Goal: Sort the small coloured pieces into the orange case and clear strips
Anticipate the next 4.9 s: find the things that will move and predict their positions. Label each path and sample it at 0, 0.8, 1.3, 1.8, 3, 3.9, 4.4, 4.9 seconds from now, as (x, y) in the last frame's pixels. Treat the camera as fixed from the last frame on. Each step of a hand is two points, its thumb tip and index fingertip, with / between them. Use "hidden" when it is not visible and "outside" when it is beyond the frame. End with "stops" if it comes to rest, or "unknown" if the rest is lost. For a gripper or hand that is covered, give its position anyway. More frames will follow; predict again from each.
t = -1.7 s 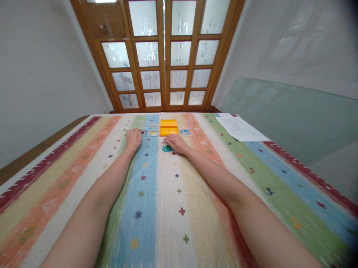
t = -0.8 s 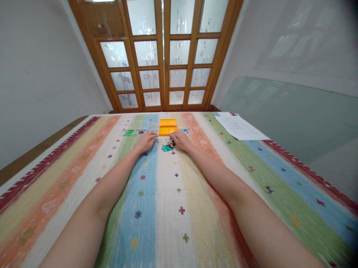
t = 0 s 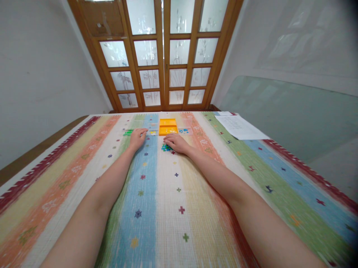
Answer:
left hand: (146, 133)/(150, 132) (149, 136)/(154, 134) (157, 141)/(161, 139) (166, 144)/(170, 142) (166, 147)/(168, 143) (128, 127)/(132, 127) (166, 142)/(169, 142) (168, 144)/(171, 145)
right hand: (165, 142)/(163, 145) (162, 145)/(161, 146) (170, 133)/(168, 135) (174, 126)/(171, 128) (175, 129)/(172, 133) stops

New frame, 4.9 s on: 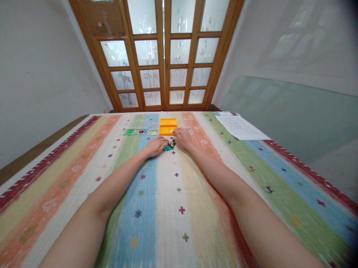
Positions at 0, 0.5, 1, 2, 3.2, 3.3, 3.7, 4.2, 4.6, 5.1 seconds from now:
left hand: (168, 144)/(171, 145) (166, 143)/(169, 144) (167, 145)/(169, 144) (131, 128)/(135, 127) (152, 134)/(154, 135) (152, 134)/(155, 135) (161, 140)/(163, 142) (163, 143)/(166, 143) (168, 145)/(172, 143) (168, 143)/(173, 142)
right hand: (175, 130)/(173, 134) (172, 135)/(171, 141) (171, 137)/(172, 141) (165, 144)/(165, 149) (162, 149)/(159, 151) (163, 148)/(159, 150) (184, 127)/(180, 127) (192, 125)/(189, 125) (192, 126)/(189, 127) (191, 126)/(188, 128)

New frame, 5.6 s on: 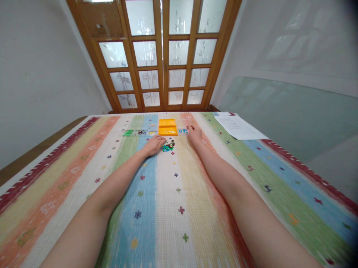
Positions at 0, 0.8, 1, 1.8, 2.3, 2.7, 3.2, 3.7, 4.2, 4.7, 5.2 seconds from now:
left hand: (165, 141)/(168, 143) (157, 142)/(158, 142) (150, 136)/(152, 136) (130, 128)/(129, 126) (136, 132)/(138, 129) (165, 145)/(168, 144) (166, 147)/(171, 145) (162, 142)/(167, 143) (124, 125)/(132, 124) (125, 131)/(128, 130) (131, 136)/(134, 134)
right hand: (189, 127)/(186, 128) (180, 130)/(177, 131) (178, 131)/(175, 133) (176, 134)/(173, 136) stops

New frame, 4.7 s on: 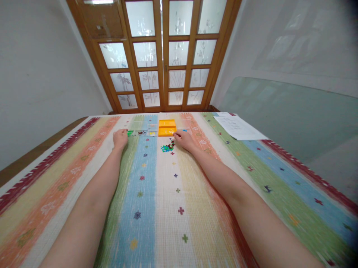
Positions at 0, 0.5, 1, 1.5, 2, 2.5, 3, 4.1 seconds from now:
left hand: (125, 131)/(128, 131) (131, 137)/(134, 134) (134, 137)/(134, 134) (134, 136)/(135, 136) (135, 136)/(136, 136) (133, 131)/(137, 129) (137, 130)/(138, 127) (161, 143)/(164, 143)

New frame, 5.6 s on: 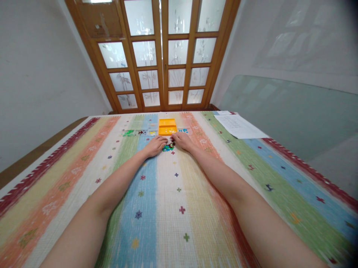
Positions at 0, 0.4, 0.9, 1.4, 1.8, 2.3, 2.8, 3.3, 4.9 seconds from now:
left hand: (166, 143)/(170, 143) (152, 132)/(156, 130) (118, 128)/(123, 126) (129, 127)/(133, 126) (146, 131)/(150, 131) (152, 135)/(156, 134) (152, 135)/(157, 135) (160, 143)/(163, 144) unknown
right hand: (172, 134)/(172, 140) (173, 134)/(172, 141) (173, 134)/(172, 140) (173, 135)/(172, 140) (164, 144)/(162, 148) (163, 144)/(162, 147) (164, 143)/(164, 146) (167, 138)/(167, 143) (169, 137)/(168, 140)

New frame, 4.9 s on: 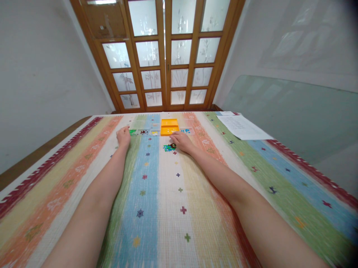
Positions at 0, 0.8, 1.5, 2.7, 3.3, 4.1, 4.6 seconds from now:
right hand: (171, 137)/(170, 140) (169, 140)/(169, 145) (168, 142)/(166, 144) (177, 132)/(174, 130) (183, 132)/(181, 132) (182, 134)/(183, 135) (182, 134)/(180, 135)

